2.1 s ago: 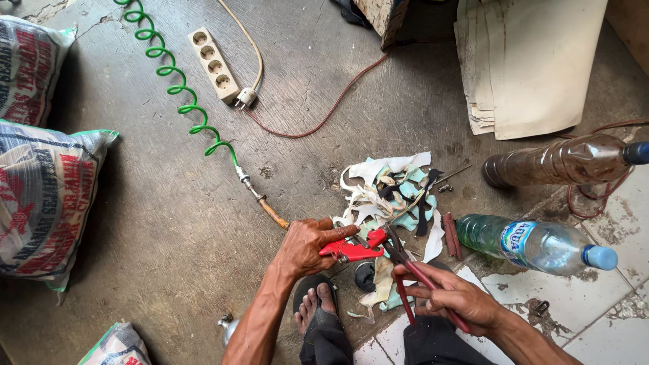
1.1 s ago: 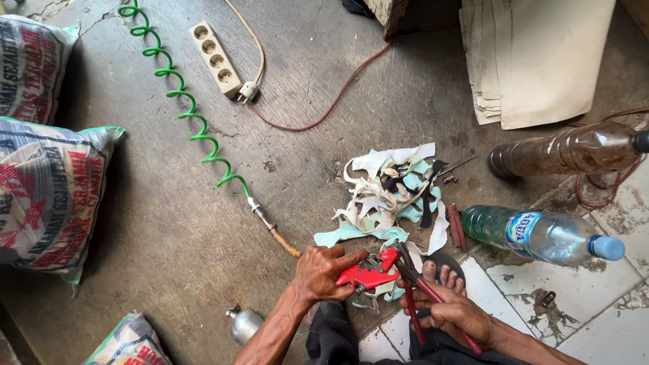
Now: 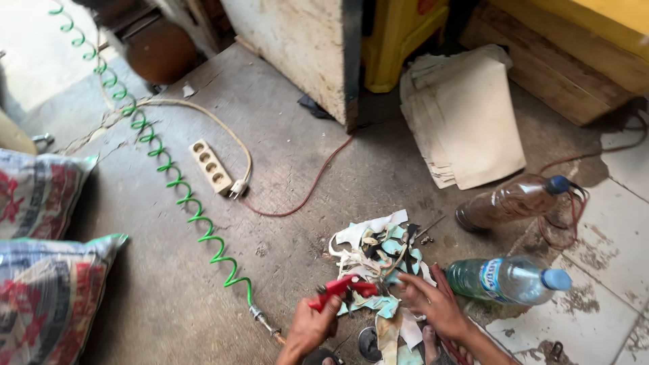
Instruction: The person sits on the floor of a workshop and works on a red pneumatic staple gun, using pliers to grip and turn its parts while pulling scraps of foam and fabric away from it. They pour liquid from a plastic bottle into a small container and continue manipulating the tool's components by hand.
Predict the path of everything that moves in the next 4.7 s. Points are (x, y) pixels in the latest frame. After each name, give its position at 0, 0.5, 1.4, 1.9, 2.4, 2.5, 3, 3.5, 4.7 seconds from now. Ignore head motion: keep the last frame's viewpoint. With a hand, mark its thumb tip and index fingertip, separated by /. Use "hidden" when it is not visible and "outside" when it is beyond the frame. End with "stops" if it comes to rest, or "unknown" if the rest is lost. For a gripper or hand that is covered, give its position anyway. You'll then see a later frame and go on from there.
red pneumatic spray gun: (340, 289) (341, 285) (349, 276) (343, 276) (343, 275) (341, 274) (312, 266) (357, 258) (444, 223)
green coiled air hose: (172, 177) (172, 177) (172, 177) (172, 177) (172, 177) (172, 177) (172, 177) (172, 177) (199, 146)
small metal nozzle cap: hidden (380, 291) (388, 278) (383, 280) (385, 279) (385, 278) (434, 256) stops
left hand: (337, 295)/(340, 309) (341, 285)/(350, 293) (344, 282)/(358, 298) (339, 282)/(357, 299) (336, 283)/(358, 298) (334, 282)/(356, 300) (301, 275)/(339, 288) (338, 263)/(339, 255) (392, 285)/(379, 268)
right hand: (409, 293)/(401, 272) (376, 294)/(374, 273) (392, 277)/(386, 270) (392, 281)/(384, 270) (387, 292)/(383, 268) (388, 292)/(383, 271) (388, 276)/(393, 260) (354, 289)/(350, 268) (459, 230)/(441, 217)

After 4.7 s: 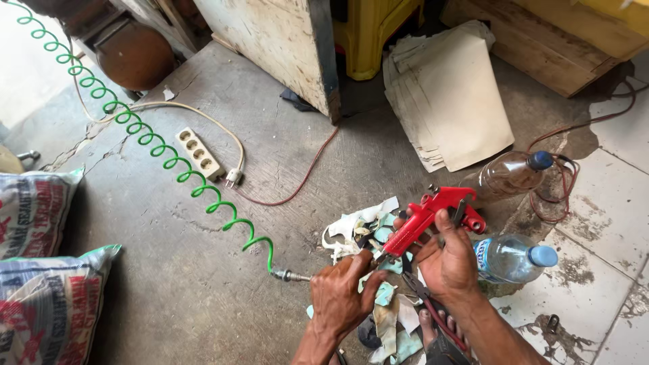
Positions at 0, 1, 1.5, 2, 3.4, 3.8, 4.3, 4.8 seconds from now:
red pneumatic spray gun: (431, 208) (529, 176) (365, 248) hidden (369, 311) (372, 315) (384, 318) (380, 316)
clear Aqua bottle with light blue cap: (504, 259) (504, 259) (504, 259) (504, 259) (475, 281) (443, 300) (457, 316) (452, 309)
green coiled air hose: (162, 152) (158, 169) (103, 153) hidden hidden hidden hidden hidden
left hand: (384, 273)/(370, 258) (324, 304)/(318, 299) (333, 237)/(332, 236) (355, 264)/(357, 265) (378, 299)/(382, 285) (385, 297)/(387, 283) (405, 285)/(403, 269) (401, 283)/(396, 262)
right hand: (446, 213)/(428, 202) (546, 176)/(521, 164) (366, 260)/(359, 250) (363, 316)/(357, 286) (486, 315)/(489, 252) (466, 336)/(448, 269) (466, 328)/(456, 279) (453, 320)/(449, 274)

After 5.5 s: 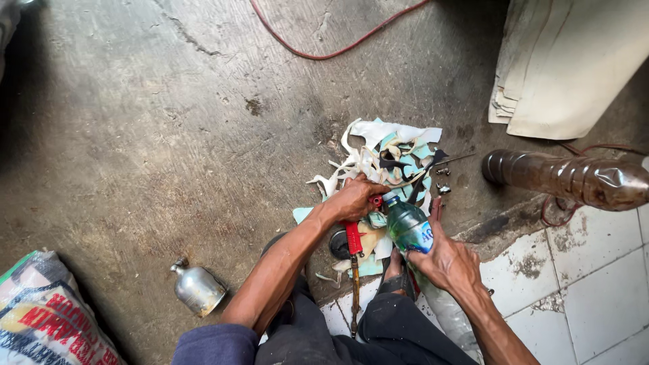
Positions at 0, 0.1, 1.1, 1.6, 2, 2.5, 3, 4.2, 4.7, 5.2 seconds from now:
clear Aqua bottle with light blue cap: (428, 259) (429, 260) (425, 261) (425, 262) (414, 236) (331, 223) (316, 229) (345, 207) stops
thin metal needle rod: (455, 159) (455, 159) (455, 159) (455, 159) (455, 159) (455, 159) (455, 159) (452, 210) (450, 205) (452, 196)
left hand: (378, 209)/(393, 188) (381, 207)/(397, 187) (372, 203)/(394, 187) (370, 202)/(393, 186) (408, 230)/(395, 191) (343, 256)/(345, 191) (332, 261)/(334, 196) (353, 234)/(357, 180) (355, 227)/(357, 174) (347, 229)/(359, 176)
right hand: (413, 255)/(432, 222) (413, 255)/(433, 212) (408, 258)/(428, 219) (406, 262)/(425, 225) (398, 243)/(438, 199) (429, 179)/(432, 165) (430, 188)/(430, 171) (427, 214)/(427, 205) (423, 208)/(424, 199) (432, 204)/(427, 197)

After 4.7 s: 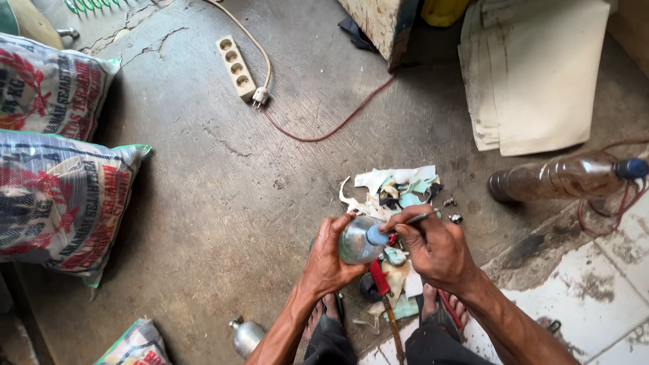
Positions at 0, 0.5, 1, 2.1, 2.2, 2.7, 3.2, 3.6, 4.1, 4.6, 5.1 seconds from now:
red pneumatic spray gun: (377, 272) (377, 272) (377, 272) (377, 272) (377, 272) (377, 272) (370, 254) (371, 252) (374, 258) (382, 252) (380, 251)
clear Aqua bottle with light blue cap: (353, 241) (356, 244) (342, 254) (310, 276) (309, 274) (312, 274) (289, 249) (267, 252) stops
thin metal needle rod: (418, 218) (427, 213) (420, 217) (447, 251) (449, 252) (429, 248) (402, 237) (393, 241) (408, 235) (407, 241) (404, 239)
left hand: (368, 262)/(353, 214) (362, 266)/(356, 216) (360, 274)/(357, 221) (353, 283)/(357, 237) (351, 283)/(358, 240) (344, 290)/(354, 240) (312, 264)/(276, 226) (291, 265)/(225, 256) (376, 284)/(364, 273) (390, 260)/(380, 255) (386, 261)/(375, 255)
right hand: (399, 226)/(398, 218) (413, 223)/(409, 218) (410, 224)/(406, 220) (441, 251)/(441, 247) (442, 250)/(442, 248) (414, 242)/(415, 240) (391, 235)/(391, 227) (390, 239)/(387, 232) (398, 229)/(399, 228) (399, 238)/(397, 232) (394, 235)/(392, 232)

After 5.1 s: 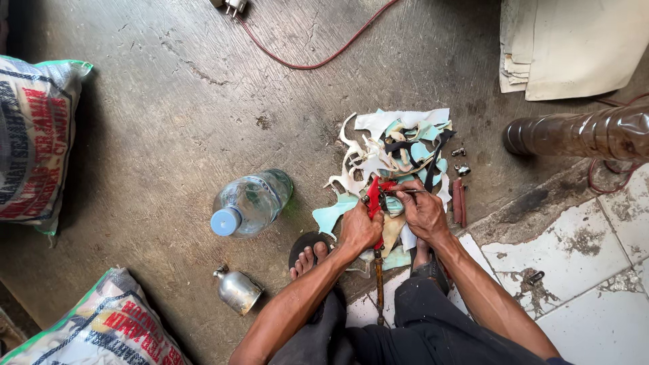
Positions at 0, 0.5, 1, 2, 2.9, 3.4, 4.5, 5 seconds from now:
red pneumatic spray gun: (374, 199) (373, 197) (374, 195) (374, 192) (372, 191) (371, 190) (370, 190) (357, 190)
thin metal needle rod: (406, 192) (406, 192) (406, 191) (400, 188) (398, 187) (394, 189) (399, 183) (464, 169)
left hand: (381, 211)/(369, 203) (380, 210)/(367, 205) (380, 207)/(369, 199) (381, 205)/(367, 202) (380, 204)/(369, 201) (379, 200)/(373, 208) (379, 197)/(369, 202) (368, 193)/(363, 195)
right hand: (395, 187)/(393, 182) (395, 186)/(394, 182) (391, 188)/(388, 180) (391, 182)/(387, 175) (388, 182)/(385, 173) (388, 180)/(384, 169) (387, 176)/(384, 172) (444, 158)/(459, 140)

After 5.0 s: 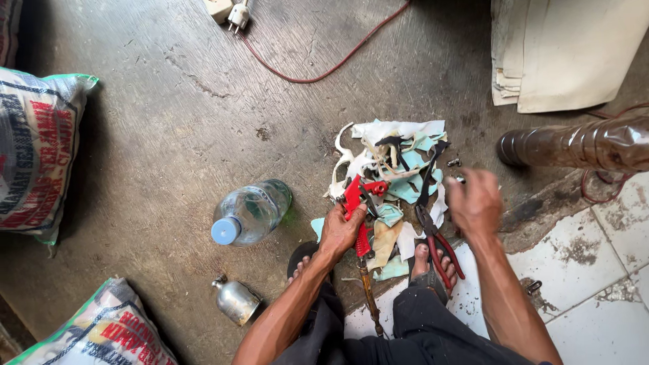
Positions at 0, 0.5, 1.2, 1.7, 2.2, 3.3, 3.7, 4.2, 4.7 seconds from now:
red pneumatic spray gun: (355, 200) (349, 190) (377, 199) (370, 196) (372, 196) (372, 201) (374, 200) (374, 204) (375, 208)
thin metal needle rod: (459, 179) (475, 194) (499, 215) stops
light blue fabric scrap: (406, 189) (384, 195) (408, 168) (400, 182) (406, 174) (397, 174) (398, 162) (395, 167) (390, 170)
left hand: (366, 203)/(361, 204) (361, 194)/(359, 192) (388, 209)/(380, 199) (385, 210)/(375, 204) (381, 207)/(379, 202) (384, 209)/(375, 198) (382, 211)/(375, 198) (383, 218)/(377, 196) (386, 220)/(376, 195)
right hand: (440, 168)/(454, 151) (394, 199)/(397, 179) (405, 179)/(401, 180) (394, 191)/(391, 172) (411, 191)/(405, 179) (396, 182)/(400, 173) (404, 168)/(413, 163) (402, 178)/(394, 166) (397, 186)/(388, 167)

